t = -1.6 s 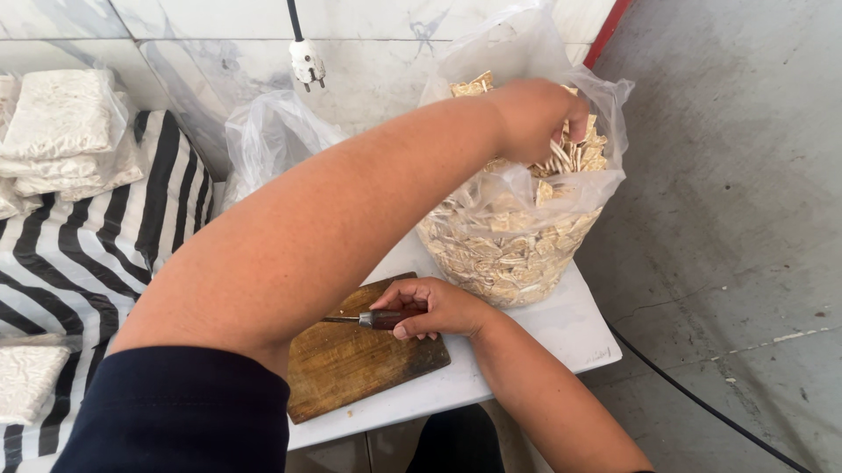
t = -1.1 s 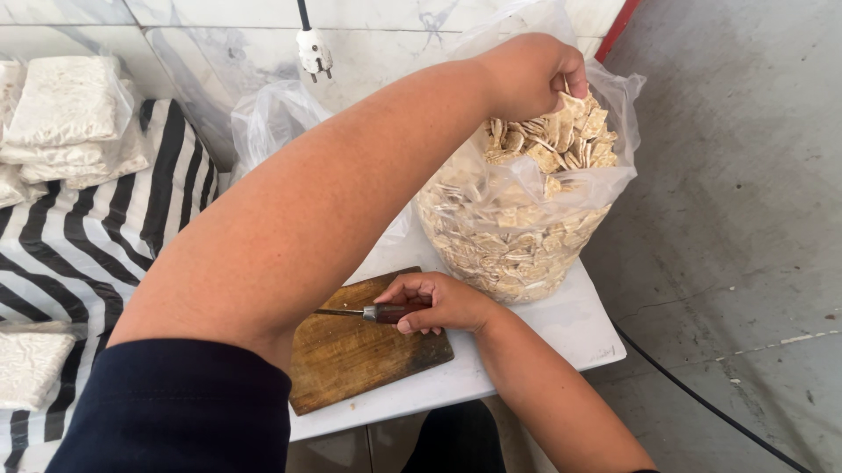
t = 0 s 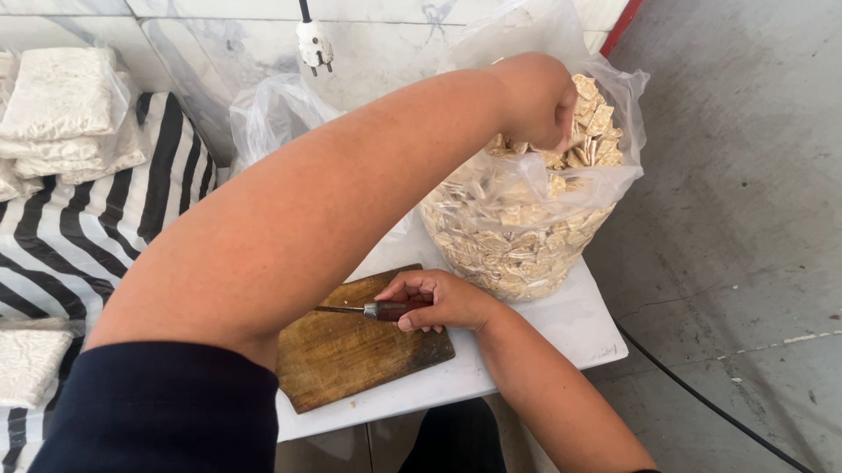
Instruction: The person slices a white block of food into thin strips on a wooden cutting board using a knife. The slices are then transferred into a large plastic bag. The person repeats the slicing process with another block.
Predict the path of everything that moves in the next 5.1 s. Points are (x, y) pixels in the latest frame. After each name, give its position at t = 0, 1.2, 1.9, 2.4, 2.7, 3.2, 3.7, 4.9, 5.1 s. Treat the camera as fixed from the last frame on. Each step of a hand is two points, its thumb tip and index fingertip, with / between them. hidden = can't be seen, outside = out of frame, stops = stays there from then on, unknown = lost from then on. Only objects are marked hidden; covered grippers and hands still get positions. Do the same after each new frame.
knife with wooden handle: (368, 310) (366, 303) (370, 295) (369, 296) (368, 296) (370, 295) (370, 294) (386, 314) (374, 309)
large plastic bag of tempeh slices: (526, 197) (526, 197) (526, 197) (526, 197) (519, 198) (521, 194) (522, 198) (358, 262) (358, 262)
bundle of crumpled plastic wrappers: hidden hidden hidden hidden hidden hidden hidden (245, 240) (247, 208)
left hand: (544, 144)/(543, 138) (573, 147)/(566, 130) (532, 128)/(527, 120) (531, 166)/(511, 140) (517, 135)/(513, 120) (514, 100)/(523, 87) (591, 116)/(528, 124) (283, 216)/(277, 197) (300, 154)/(284, 136)
right hand: (401, 328)/(382, 303) (397, 322)/(379, 298) (396, 318)/(380, 294) (396, 318)/(379, 294) (396, 317)/(379, 293) (397, 318)/(380, 294) (397, 316)/(381, 292) (410, 347)/(403, 313) (366, 282)/(363, 256)

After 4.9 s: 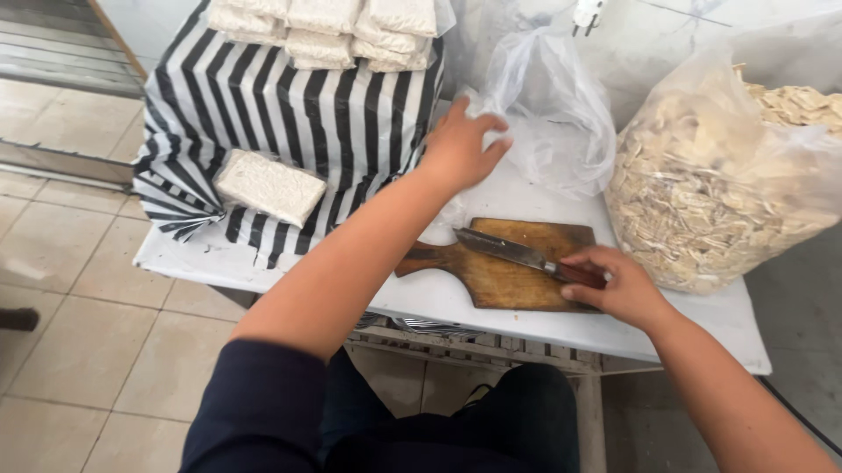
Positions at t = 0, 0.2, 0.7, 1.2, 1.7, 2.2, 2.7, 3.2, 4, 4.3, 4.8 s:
knife with wooden handle: (533, 260) (526, 252) (526, 252) (526, 252) (541, 261) (582, 244) (580, 241) (587, 237) (545, 280) stops
white tempeh block: (271, 187) (271, 187) (271, 187) (271, 187) (285, 188) (509, 267) (525, 256) (528, 250) stops
bundle of crumpled plastic wrappers: (471, 151) (464, 131) (438, 120) (442, 158) stops
left hand: (506, 141)/(502, 126) (523, 99)/(512, 82) (471, 134)/(480, 100) (336, 181)/(297, 143) (297, 194)/(264, 151) (506, 253)/(502, 225) (523, 311)/(527, 228) (532, 307)/(517, 227) (528, 282)/(515, 229) (527, 283)/(515, 230) (521, 277)/(512, 240)
right hand: (564, 288)/(563, 259) (548, 220)/(549, 198) (506, 135)/(519, 101) (552, 279)/(549, 232) (570, 294)/(574, 276) (603, 293)/(600, 288) (603, 287)/(599, 281) (609, 276)/(606, 275) (578, 333)/(566, 298) stops

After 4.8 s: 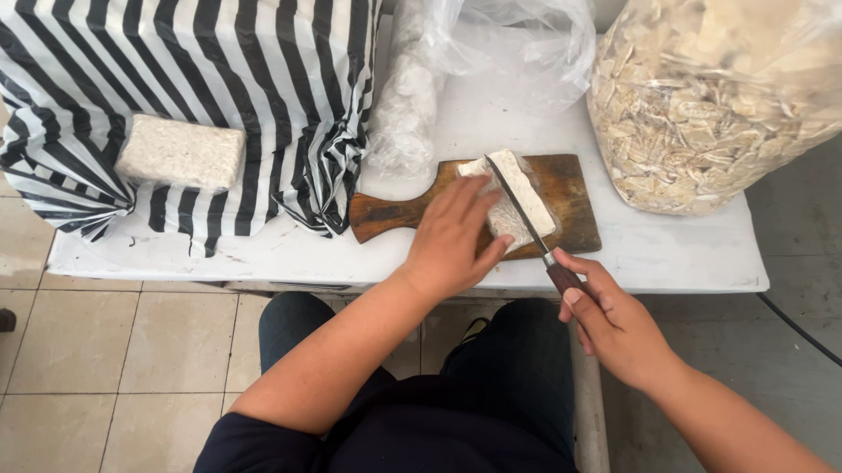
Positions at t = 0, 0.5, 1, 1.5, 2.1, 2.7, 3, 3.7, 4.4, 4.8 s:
knife with wooden handle: (533, 234) (531, 236) (525, 224) (496, 182) (512, 208) (526, 229) (511, 210) (529, 240) stops
right hand: (570, 295)/(557, 255) (568, 297)/(552, 255) (554, 279)/(542, 243) (526, 228)/(518, 197) (544, 256)/(531, 221) (555, 275)/(544, 241) (537, 256)/(524, 222) (561, 291)/(546, 259) (565, 299)/(550, 267) (565, 304)/(547, 269)

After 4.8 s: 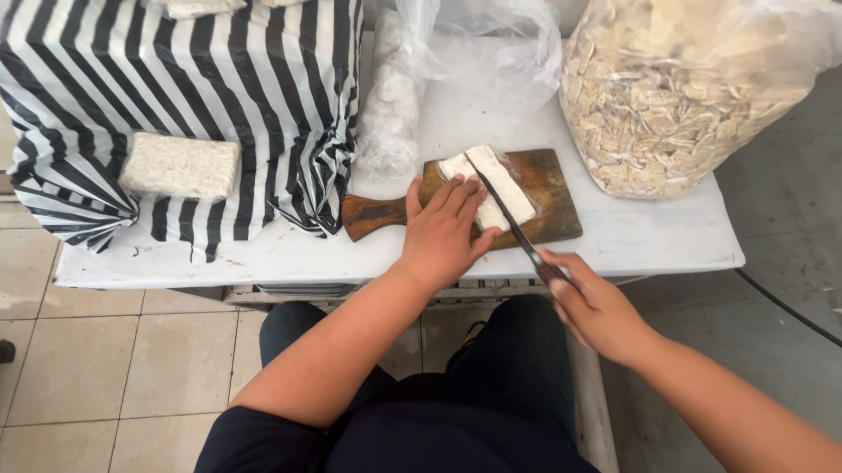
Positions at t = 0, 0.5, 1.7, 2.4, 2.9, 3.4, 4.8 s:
knife with wooden handle: (517, 231) (614, 247) (551, 97) (567, 103) (580, 101) (608, 101) (555, 74)
white tempeh block: (488, 191) (490, 191) (482, 180) (480, 190) (469, 199) (457, 181) (481, 178)
white tempeh half strip: hidden hidden hidden hidden (504, 203) (523, 203) hidden
clear plastic wrapper: hidden hidden hidden hidden hidden (498, 178) (480, 215)
left hand: (495, 231)/(481, 188) (494, 231)/(475, 184) (492, 167)/(475, 152) (460, 166)/(476, 167) (482, 183)/(492, 176) (452, 161)/(454, 149) (500, 197)/(485, 150)
right hand: (554, 286)/(536, 255) (649, 295)/(619, 289) (501, 173)/(524, 160) (515, 183)/(536, 168) (521, 168)/(543, 161) (542, 170)/(568, 162) (514, 161)/(527, 148)

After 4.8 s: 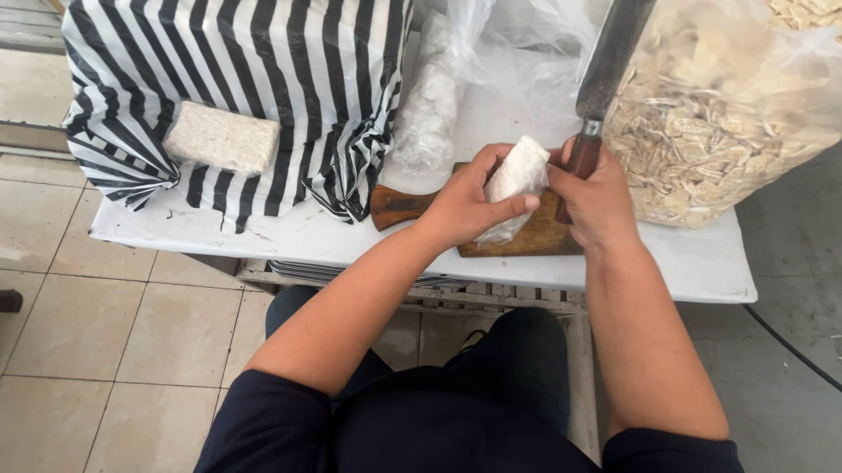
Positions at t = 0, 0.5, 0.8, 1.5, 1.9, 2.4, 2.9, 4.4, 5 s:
knife with wooden handle: (599, 89) (625, 91) (637, 104) (656, 69) (662, 55) (579, 87) (464, 64) (614, 113) (615, 146)
white tempeh block: (514, 181) (506, 180) (488, 174) (501, 183) (510, 189) (510, 189) (510, 189) (510, 189) (508, 175)
white tempeh half strip: hidden hidden hidden (528, 163) (566, 185) (541, 204) stops
clear plastic wrapper: (508, 218) (520, 210) (525, 196) (507, 230) (449, 217) (424, 207) (427, 176) (451, 159) hidden
bundle of crumpled plastic wrappers: (429, 102) (429, 102) (429, 102) (429, 102) (429, 102) (429, 102) (429, 102) (437, 89) (443, 115)
left hand: (530, 202)/(520, 156) (520, 199)/(500, 157) (508, 176)/(477, 143) (500, 214)/(496, 210) (437, 210)/(431, 202) (416, 221)/(424, 210) (414, 184)/(415, 173) (446, 162)/(452, 121) (518, 213)/(500, 186)
right hand: (546, 170)/(562, 158) (546, 173)/(572, 159) (555, 182)/(580, 172) (574, 137)/(598, 129) (599, 146)/(617, 134) (546, 164)/(553, 149) (440, 150)/(454, 137) (560, 197)/(575, 186) (565, 220)/(582, 216)

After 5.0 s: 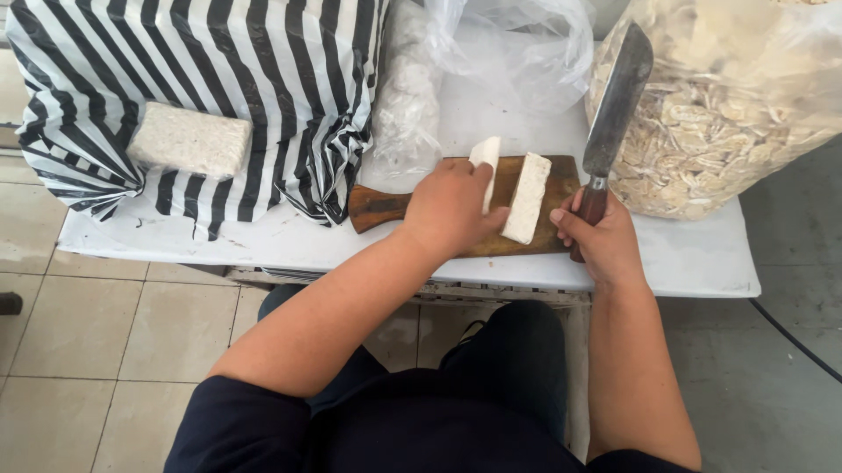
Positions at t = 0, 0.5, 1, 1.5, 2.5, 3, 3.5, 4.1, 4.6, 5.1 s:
knife with wooden handle: (606, 134) (604, 139) (605, 140) (571, 218) (548, 228) (542, 228) (534, 227) stops
white tempeh block: (484, 173) (504, 181) (510, 173) (489, 190) (489, 190) (491, 190) (495, 186) (488, 189) stops
white tempeh half strip: (528, 198) (528, 198) (535, 197) (498, 232) (494, 220) (492, 218) (499, 218) stops
left hand: (501, 210)/(482, 182) (491, 195)/(491, 165) (537, 241)/(510, 164) (471, 252)/(486, 180) (496, 241)/(486, 175) (488, 238)/(484, 180) (501, 237)/(503, 189) (510, 230)/(514, 195) stops
right hand: (555, 216)/(572, 210) (554, 216)/(572, 211) (553, 215)/(573, 211) (585, 274)/(583, 236) (562, 278)/(565, 246) (555, 281)/(559, 248) (549, 280)/(551, 249) (548, 278)/(548, 251) (546, 279)/(544, 252) (556, 272)/(553, 246)

